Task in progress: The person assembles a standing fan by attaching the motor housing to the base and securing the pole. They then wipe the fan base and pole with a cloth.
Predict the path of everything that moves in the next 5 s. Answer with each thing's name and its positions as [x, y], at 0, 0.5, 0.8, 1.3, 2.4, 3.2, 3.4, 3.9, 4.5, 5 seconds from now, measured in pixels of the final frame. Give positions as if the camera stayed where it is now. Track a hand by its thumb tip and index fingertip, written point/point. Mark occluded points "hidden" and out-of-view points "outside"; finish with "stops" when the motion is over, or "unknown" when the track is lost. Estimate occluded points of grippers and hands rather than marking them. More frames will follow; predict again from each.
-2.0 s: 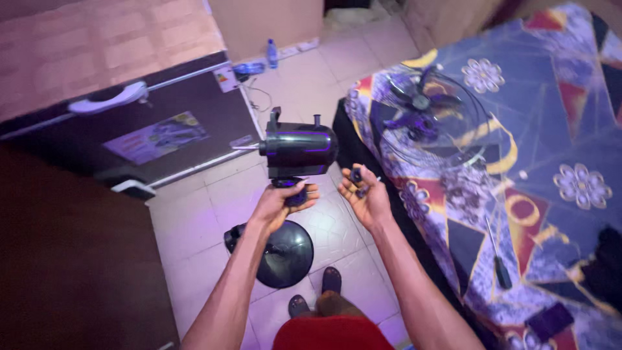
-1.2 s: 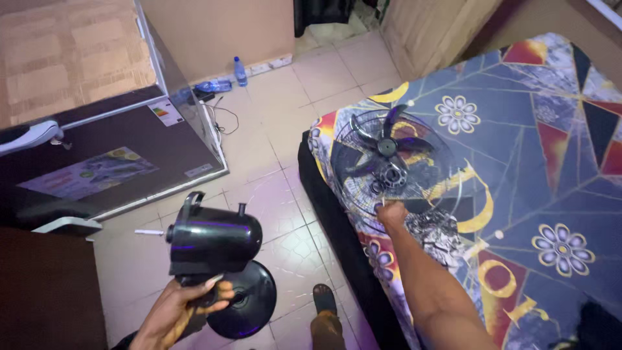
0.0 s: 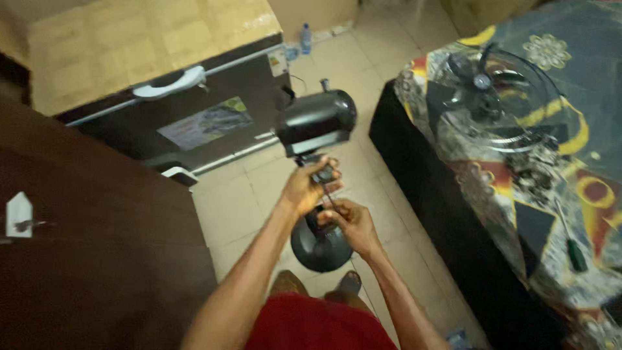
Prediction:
black fan motor housing: [315, 122] [283, 115] [280, 119] [283, 115] [357, 142] [353, 246] [348, 271] [309, 296] [303, 288] [288, 257]
left hand: [321, 158]/[328, 160] [286, 155]/[294, 148] [284, 152]/[293, 148] [299, 144]/[306, 140] [329, 166]/[327, 172] [336, 226]/[334, 228] [366, 217]/[366, 190] [304, 214]/[323, 224] [300, 227]/[309, 226] [324, 214]/[329, 216]
right hand: [326, 216]/[322, 209] [304, 206]/[305, 200] [298, 207]/[303, 202] [310, 201]/[308, 199] [326, 157]/[370, 135] [367, 245]/[376, 216] [372, 277]/[382, 255] [319, 309]/[345, 281] [323, 301]/[333, 273] [349, 204]/[337, 193]

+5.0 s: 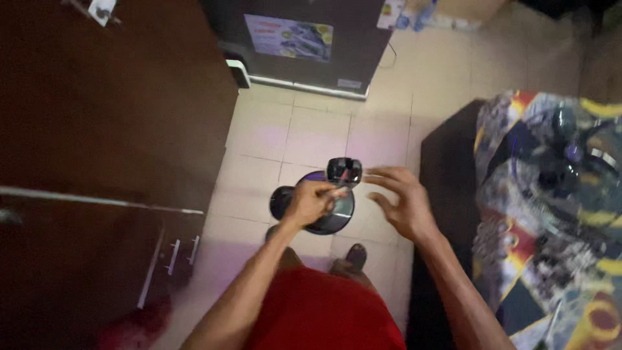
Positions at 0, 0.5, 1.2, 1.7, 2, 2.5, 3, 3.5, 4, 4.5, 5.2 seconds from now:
black fan motor housing: [286, 203] [319, 217] [319, 212] [321, 211] [321, 210] [325, 197] [315, 192] [296, 187] [287, 186] [280, 187] [297, 239]
left hand: [340, 190]/[343, 194] [337, 183]/[341, 188] [339, 169]/[342, 174] [338, 167]/[338, 171] [345, 163]/[342, 165] [351, 157]/[347, 163] [336, 156]/[333, 162] [318, 156]/[317, 160] [316, 155]/[312, 161] [322, 165]/[316, 170] [345, 218]/[341, 222]
right hand: [371, 197]/[367, 180] [356, 182]/[349, 174] [359, 166]/[354, 161] [364, 165]/[360, 162] [365, 168]/[361, 160] [363, 162]/[361, 158] [349, 160]/[346, 157] [349, 159]/[351, 156] [346, 159]/[347, 153] [360, 181]/[385, 157] [284, 272]/[329, 248]

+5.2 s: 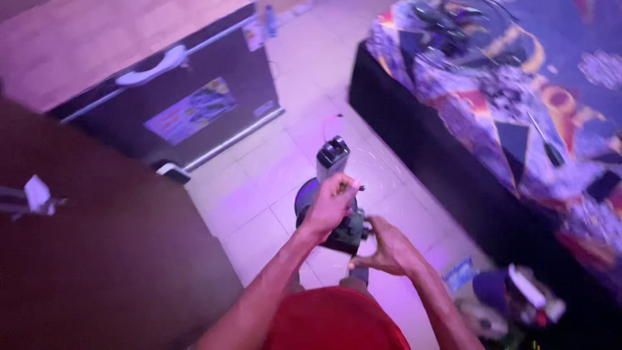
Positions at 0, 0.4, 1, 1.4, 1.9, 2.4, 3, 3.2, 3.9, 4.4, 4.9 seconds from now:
black fan motor housing: [340, 231] [357, 244] [400, 209] [430, 207] [461, 189] [493, 133] [431, 124] [417, 121] [391, 115] [337, 68] [279, 55]
black fan stand with round base: [326, 177] [326, 177] [326, 177] [326, 177] [326, 177] [326, 177] [326, 177] [326, 177] [326, 177] [326, 177] [292, 152]
left hand: [359, 184]/[358, 190] [424, 211]/[414, 211] [393, 227]/[391, 201] [427, 208]/[418, 203] [458, 161]/[450, 176] [448, 109]/[453, 115] [412, 118]/[398, 113] [387, 137]/[372, 128] [370, 144]/[353, 132] [321, 122]/[309, 123] [285, 116]/[268, 131]
right hand: [352, 264]/[366, 220] [343, 260]/[378, 223] [412, 234]/[393, 231] [478, 252]/[521, 230] [485, 230]/[496, 175] [504, 177]/[494, 172] [449, 155]/[444, 155] [438, 148]/[430, 151] [411, 143]/[405, 146] [361, 87]/[359, 91] [305, 64]/[303, 68]

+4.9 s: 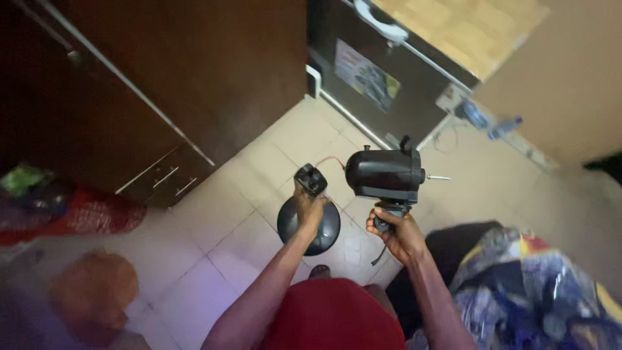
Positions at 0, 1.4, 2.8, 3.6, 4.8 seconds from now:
black fan motor housing: [384, 175] [242, 117] outside outside outside
black fan stand with round base: [309, 206] [275, 195] [269, 231] stops
left hand: [327, 192]/[311, 176] [268, 187]/[240, 192] outside outside [382, 288]/[372, 301]
right hand: [378, 207]/[376, 206] [267, 134]/[265, 136] [501, 341]/outside outside [367, 267]/[358, 276]

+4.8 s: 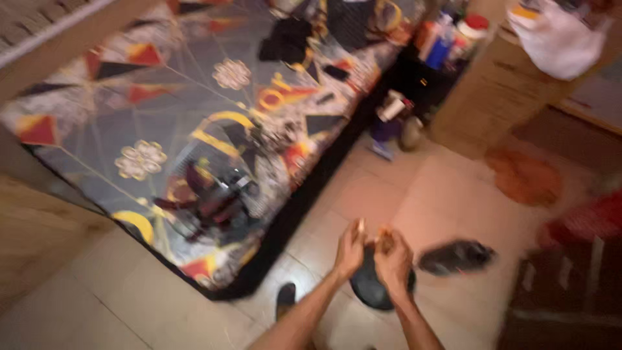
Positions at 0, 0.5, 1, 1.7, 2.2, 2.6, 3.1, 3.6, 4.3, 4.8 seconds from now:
black fan stand with round base: [418, 267] [481, 242] [505, 227] [549, 174] [581, 152] [612, 122] outside outside outside outside
left hand: [363, 227]/[360, 217] [499, 238]/[493, 209] [469, 224]/[467, 198] [540, 155]/[496, 136] [550, 129]/[514, 132] [583, 106]/[562, 130] [610, 124]/[603, 160] outside outside outside
right hand: [380, 240]/[385, 229] [524, 230]/[529, 198] [509, 212]/[518, 191] [586, 126]/[567, 93] [612, 97]/[587, 68] outside/[604, 83] outside/[619, 129] [583, 186]/[558, 206] [610, 201]/[598, 207] outside/[621, 218]

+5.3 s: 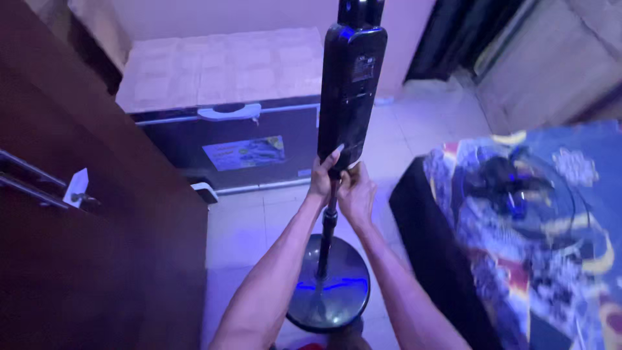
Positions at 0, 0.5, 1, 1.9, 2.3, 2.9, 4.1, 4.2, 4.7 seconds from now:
black fan stand with round base: [335, 180] [334, 108] [335, 83] [393, 119] [399, 151] [432, 182] [487, 256] [492, 260] [529, 267]
left hand: [335, 152]/[342, 147] [328, 89]/[338, 91] [343, 59]/[354, 67] [407, 106]/[417, 118] [421, 150]/[422, 163] [455, 181]/[457, 198] [509, 281]/[504, 299] [508, 286]/[499, 300] [556, 306]/[522, 297]
right hand: [343, 172]/[349, 173] [345, 105]/[338, 114] [341, 79]/[348, 83] [397, 112]/[393, 124] [395, 147]/[396, 147] [430, 174]/[433, 189] [497, 242]/[484, 254] [499, 237]/[491, 253] [543, 249]/[531, 256]

